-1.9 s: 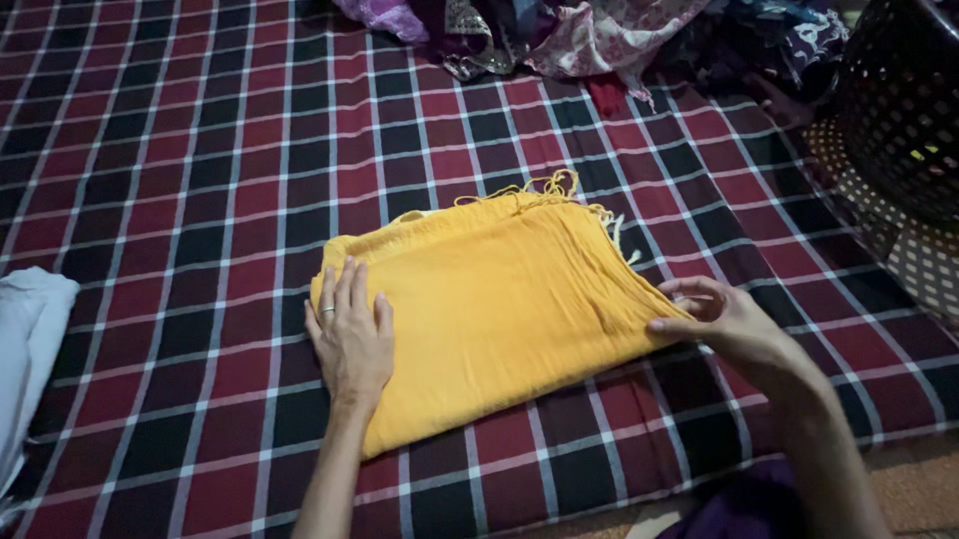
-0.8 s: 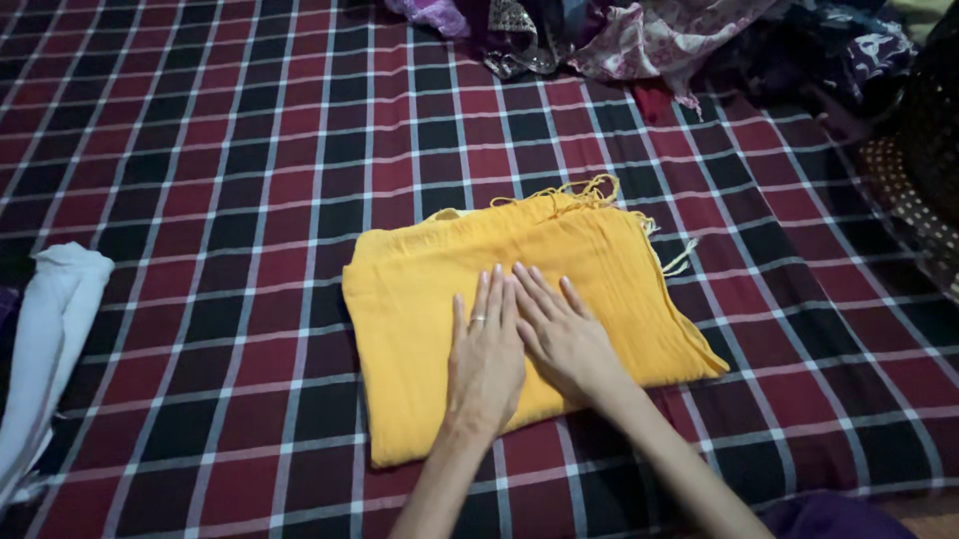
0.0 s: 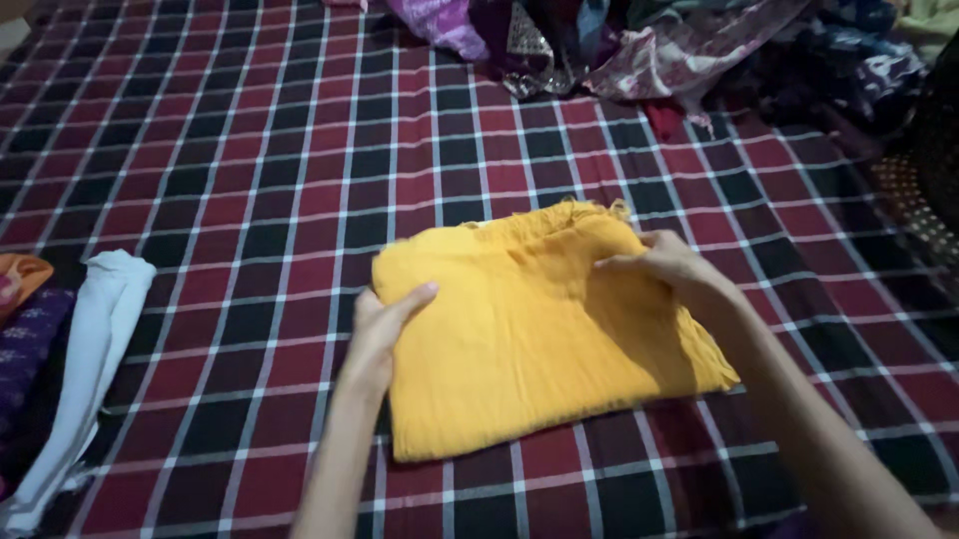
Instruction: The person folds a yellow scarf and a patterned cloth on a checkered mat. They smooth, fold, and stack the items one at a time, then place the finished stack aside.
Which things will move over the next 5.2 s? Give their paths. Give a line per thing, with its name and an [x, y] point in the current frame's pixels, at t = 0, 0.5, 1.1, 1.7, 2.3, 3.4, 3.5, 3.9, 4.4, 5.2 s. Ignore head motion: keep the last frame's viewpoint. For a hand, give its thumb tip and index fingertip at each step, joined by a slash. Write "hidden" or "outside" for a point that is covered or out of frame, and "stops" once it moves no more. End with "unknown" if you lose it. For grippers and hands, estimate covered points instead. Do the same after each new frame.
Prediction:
yellow fringed scarf: [532, 329] [536, 370] [535, 362] [552, 414] [531, 476] hidden hidden hidden outside hidden
left hand: [436, 283]/[425, 260] [356, 388]/[407, 387] [499, 314]/[474, 270] [453, 354]/[415, 312] [436, 400]/[377, 384] outside outside outside outside outside
right hand: [597, 268]/[609, 258] [722, 365]/[701, 365] [564, 296]/[587, 252] [633, 339]/[674, 309] [641, 382]/[627, 381] outside outside outside outside outside

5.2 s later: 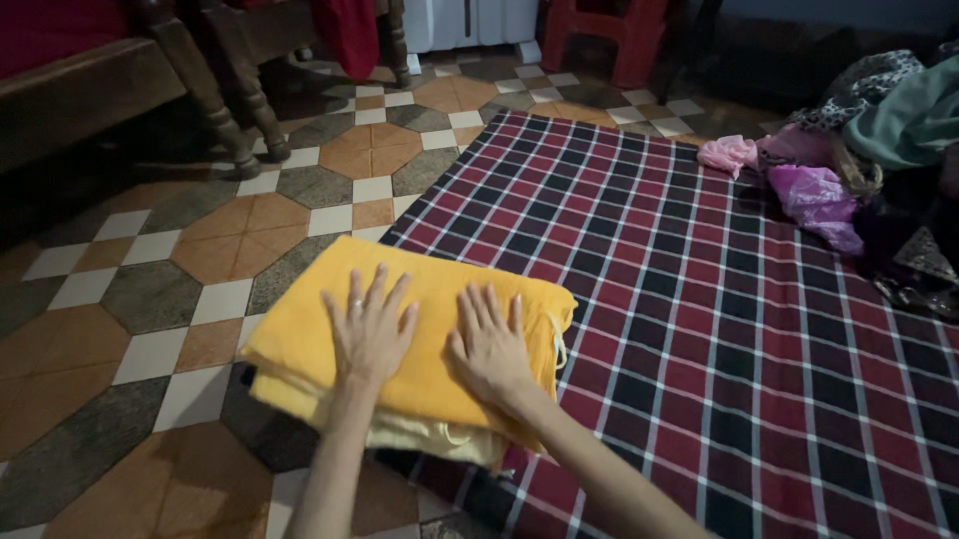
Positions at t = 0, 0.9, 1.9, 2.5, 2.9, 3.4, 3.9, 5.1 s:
yellow fringed scarf: [417, 341] [397, 339] hidden hidden hidden hidden [466, 318] [466, 318]
sage green garment: [914, 120] [914, 120] [914, 120] [914, 120] [914, 120] [914, 120] outside outside
purple garment with gold trim: [917, 262] [917, 262] [917, 262] [925, 298] [910, 303] stops
left hand: [418, 309]/[407, 274] [495, 339]/[470, 306] [849, 374]/[858, 350] [865, 359]/[869, 351] [847, 356]/[850, 352] [916, 383]/[908, 365] outside [888, 418]/[845, 366]
right hand: [452, 335]/[467, 287] [596, 387]/[590, 361] [938, 352]/[947, 325] [911, 348]/[907, 335] outside outside outside outside

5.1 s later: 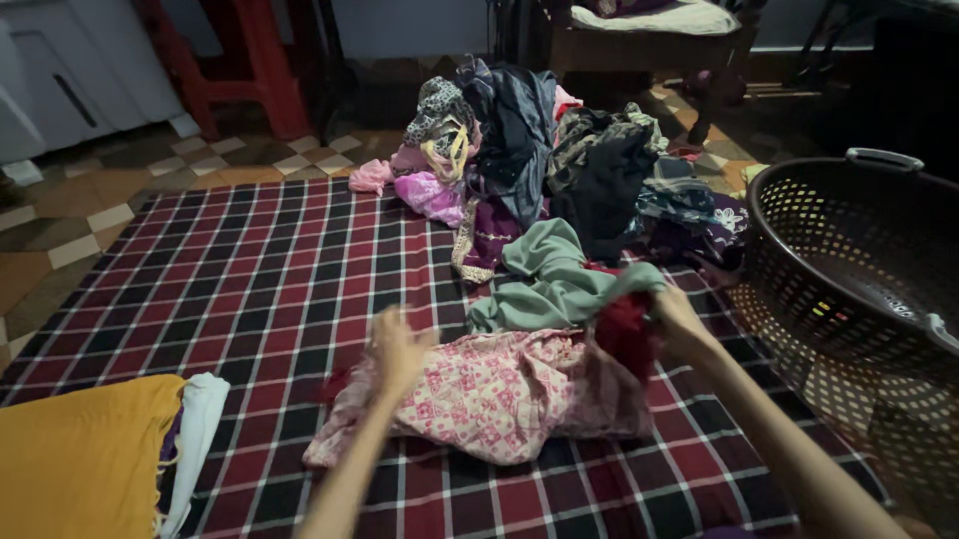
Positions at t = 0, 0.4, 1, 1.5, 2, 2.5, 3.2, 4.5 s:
pink patterned cloth: [487, 392] [460, 400] [352, 388] [371, 365] [368, 356] [425, 362] [460, 399] [543, 457]
dark red garment: [626, 332] [604, 331] [570, 360] [526, 363] [603, 334] [593, 141] [515, 199] [515, 199]
sage green garment: [551, 281] [573, 261] [595, 274] [558, 273] [564, 280] [587, 218] [581, 146] [581, 146]
left hand: [435, 336]/[404, 314] [518, 315]/[531, 316] [288, 364]/[280, 356] [400, 391]/[417, 361] [384, 368]/[373, 362] [470, 402]/[474, 396] [490, 354]/[486, 338] [509, 291]/[516, 292]
right hand: [650, 283]/[636, 292] [657, 263]/[644, 235] [727, 286]/[729, 275] [575, 331]/[568, 316] [633, 317]/[641, 276] [617, 157]/[621, 145] [541, 345]/[521, 324] [578, 273]/[566, 277]

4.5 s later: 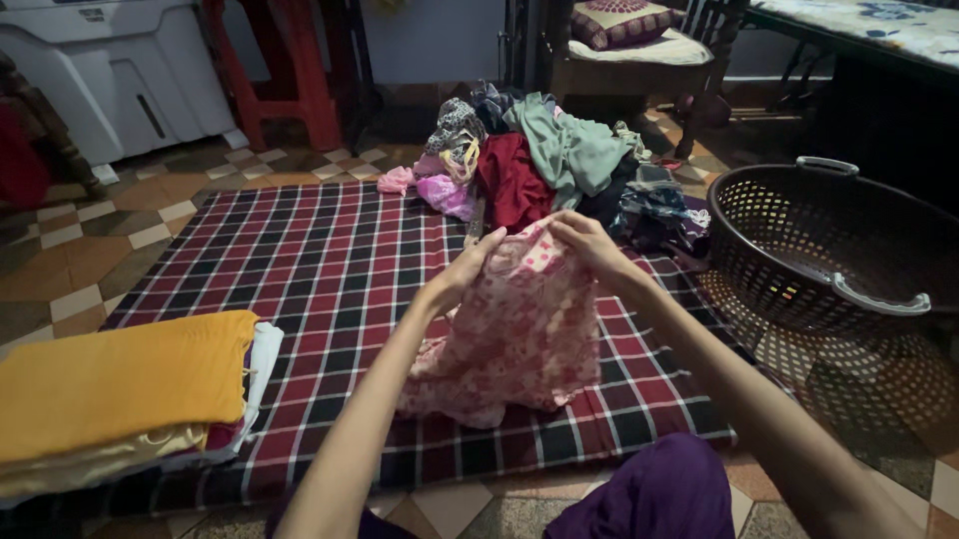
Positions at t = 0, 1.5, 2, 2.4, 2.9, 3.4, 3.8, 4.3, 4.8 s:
pink patterned cloth: [517, 322] [534, 279] [519, 276] [500, 201] [517, 284] [519, 301] [519, 301] [519, 301] [514, 311]
second pink patterned cloth: hidden [476, 384] [476, 384] [476, 384] [476, 384] [487, 391] [474, 363] [346, 261] [303, 315]
left hand: [500, 231]/[507, 239] [295, 208]/[298, 198] [321, 223]/[341, 234] [288, 200]/[313, 189] [330, 341]/[340, 341] [499, 398]/[459, 383] [473, 344]/[475, 347] [349, 262]/[334, 255] [402, 370]/[349, 366]
right hand: [553, 224]/[545, 229] [688, 218]/[701, 206] [659, 208]/[644, 211] [701, 161]/[690, 150] [696, 322]/[684, 308] [612, 365]/[603, 335] [500, 361]/[489, 350] [521, 327]/[516, 312] [668, 356]/[696, 346]

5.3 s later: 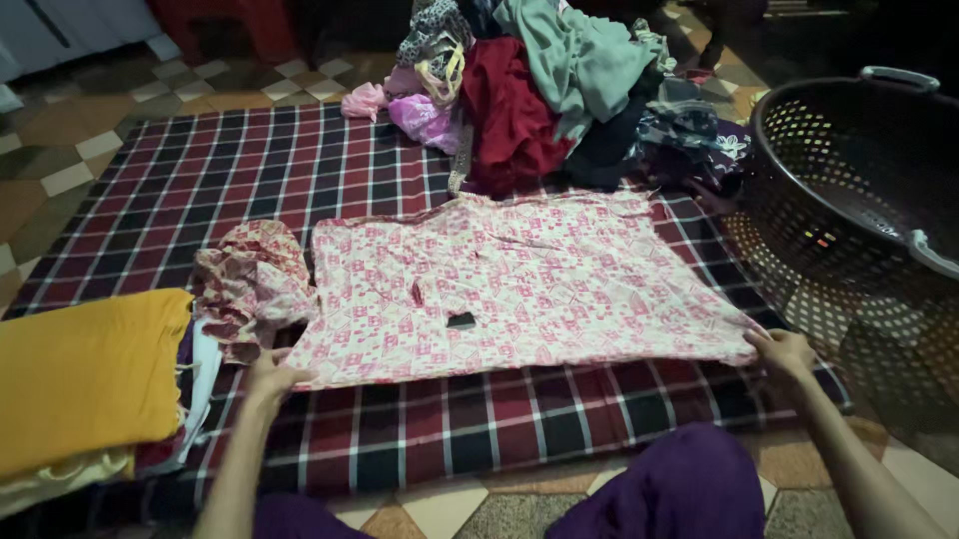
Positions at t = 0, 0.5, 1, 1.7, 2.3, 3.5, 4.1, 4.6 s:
pink patterned cloth: [517, 292] [525, 301] [581, 287] [598, 295] [599, 302] [555, 218] [549, 234] [629, 152]
left hand: [314, 373]/[304, 349] [340, 326]/[336, 316] [699, 332]/[707, 307] [515, 360]/[520, 329] [512, 378]/[498, 353] [392, 154]/[392, 174] [424, 138]/[464, 152] [451, 97]/[483, 104]
right hand: [740, 327]/[748, 334] [705, 353]/[735, 339] [707, 291]/[673, 296] [713, 366]/[718, 346] [731, 376]/[760, 366] [730, 185]/[716, 175] [698, 163]/[690, 147] [745, 181]/[733, 185]

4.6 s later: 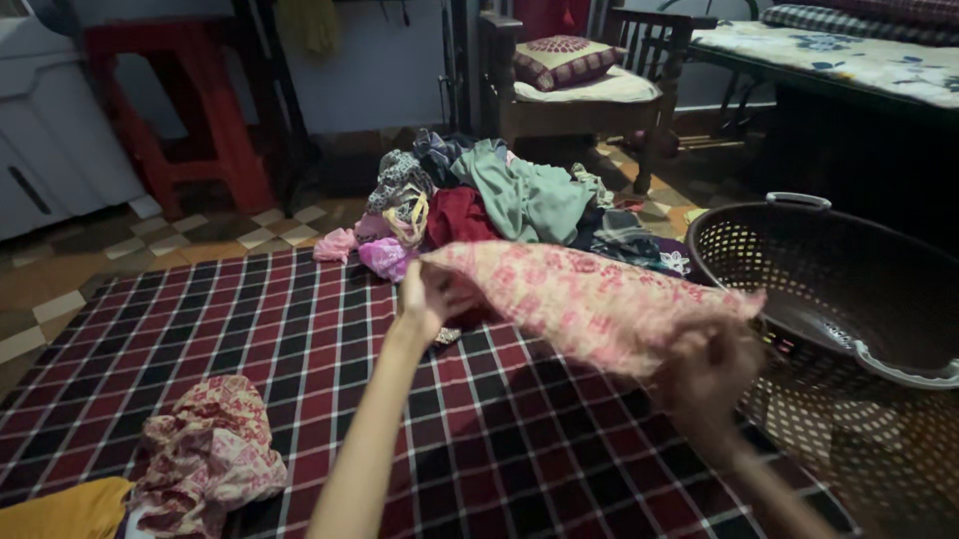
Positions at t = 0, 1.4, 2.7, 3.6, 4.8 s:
pink patterned cloth: [584, 307] [460, 477] [463, 501] [462, 487] [471, 498]
left hand: [420, 260]/[449, 263] [351, 521]/[315, 520] outside [322, 432]/[302, 429] [396, 501]/[377, 468]
right hand: [691, 333]/[681, 336] [585, 484]/[600, 488] [629, 504]/[636, 492] [535, 373]/[542, 358] [548, 456]/[550, 426]

